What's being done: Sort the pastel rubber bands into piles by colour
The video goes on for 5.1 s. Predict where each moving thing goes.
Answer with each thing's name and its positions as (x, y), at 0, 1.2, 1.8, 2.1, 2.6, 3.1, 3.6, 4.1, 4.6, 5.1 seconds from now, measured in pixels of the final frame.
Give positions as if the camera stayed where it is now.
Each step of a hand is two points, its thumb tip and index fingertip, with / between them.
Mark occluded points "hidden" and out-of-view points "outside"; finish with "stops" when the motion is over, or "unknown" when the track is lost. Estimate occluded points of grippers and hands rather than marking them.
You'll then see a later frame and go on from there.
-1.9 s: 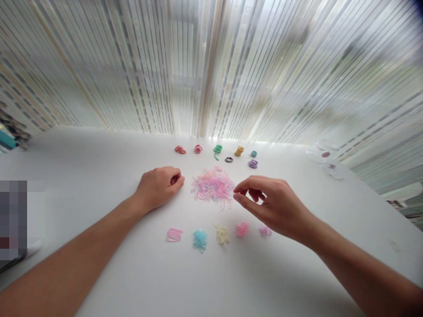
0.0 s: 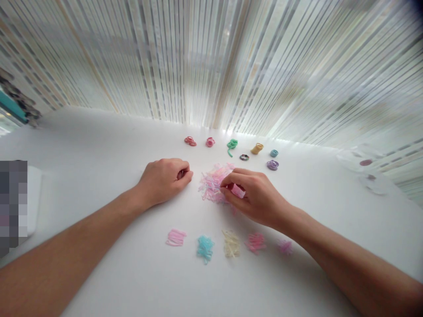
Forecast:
pale yellow rubber band: (220, 188) (234, 185) (231, 207) (231, 222) (228, 249) (230, 249) hidden hidden hidden hidden
right hand: (226, 189)/(223, 193) (239, 186)/(247, 194) (234, 207)/(240, 214) (235, 221)/(241, 228) (242, 250)/(234, 258) (245, 249)/(236, 258) (244, 200)/(254, 209) (265, 154)/(281, 170) (255, 203)/(250, 203) (254, 206)/(251, 210)

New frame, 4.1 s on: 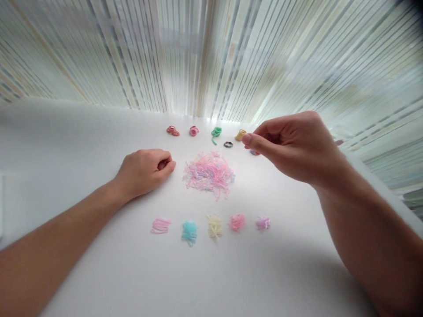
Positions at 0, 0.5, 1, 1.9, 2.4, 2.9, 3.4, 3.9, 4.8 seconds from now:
lilac rubber band: hidden hidden (228, 191) (259, 219) (266, 218) hidden hidden hidden hidden
light pink rubber band: hidden hidden (227, 195) (254, 223) (248, 212) (248, 212) (248, 211) (256, 199) (249, 199)
right hand: (240, 138)/(256, 154) (237, 188)/(233, 188) (236, 190)/(234, 194) (264, 221)/(264, 222) (272, 218)/(274, 223) (258, 209)/(242, 208) (253, 209)/(248, 214) (258, 198)/(260, 200) (254, 199)/(253, 202)

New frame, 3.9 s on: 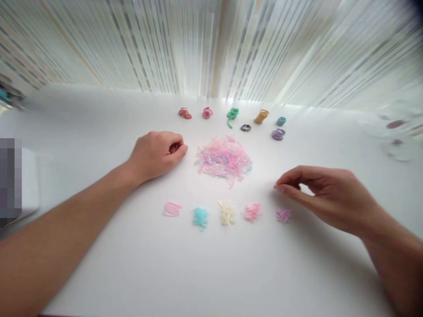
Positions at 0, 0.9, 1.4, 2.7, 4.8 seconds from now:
light pink rubber band: (274, 188) (267, 187) (245, 196) (288, 241) (274, 235)
right hand: (276, 187)/(277, 190) (271, 188)/(269, 191) (251, 196)/(253, 199) (292, 233)/(294, 244) (287, 243)/(283, 249)

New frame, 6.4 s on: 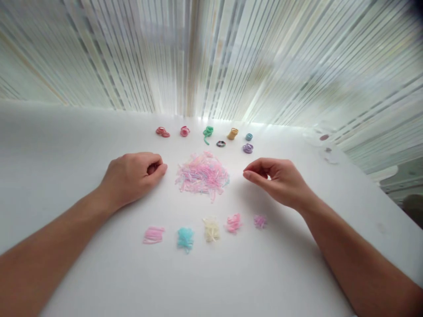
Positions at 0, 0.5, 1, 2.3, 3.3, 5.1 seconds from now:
pink rubber band: (213, 196) (213, 196) (213, 198) (226, 201) (238, 199) (240, 224)
right hand: (244, 174)/(245, 176) (222, 202)/(224, 206) (219, 201)/(224, 204) (237, 203)/(234, 210) (245, 200)/(248, 195) (252, 225)/(250, 224)

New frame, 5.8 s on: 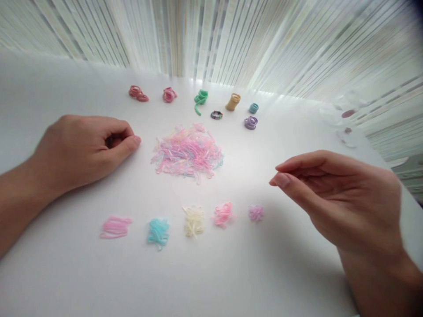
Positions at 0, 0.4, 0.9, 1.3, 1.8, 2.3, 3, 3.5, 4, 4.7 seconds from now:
pale lilac rubber band: (198, 180) (198, 180) (198, 180) (198, 180) (197, 181) (217, 187) (238, 189) (239, 187) (239, 188) (268, 206)
right hand: (269, 175)/(274, 175) (267, 159)/(264, 162) (244, 171)/(244, 175) (205, 188)/(208, 193) (204, 183)/(204, 189) (226, 190)/(223, 197) (244, 208)/(246, 204) (247, 200)/(247, 202) (247, 202)/(246, 205) (277, 207)/(273, 215)

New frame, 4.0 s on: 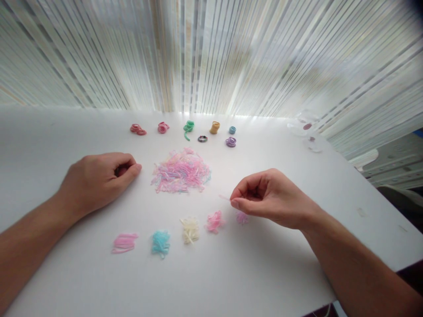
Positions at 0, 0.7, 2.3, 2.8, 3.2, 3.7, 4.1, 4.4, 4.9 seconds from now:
pale lilac rubber band: (225, 197) (251, 210) (249, 194) (251, 216) (252, 222) (249, 220) stops
right hand: (232, 208)/(233, 210) (258, 210)/(257, 217) (254, 195)/(257, 201) (257, 218)/(260, 218) (253, 217)/(260, 213) (255, 223)/(256, 221) (255, 220)/(254, 222) stops

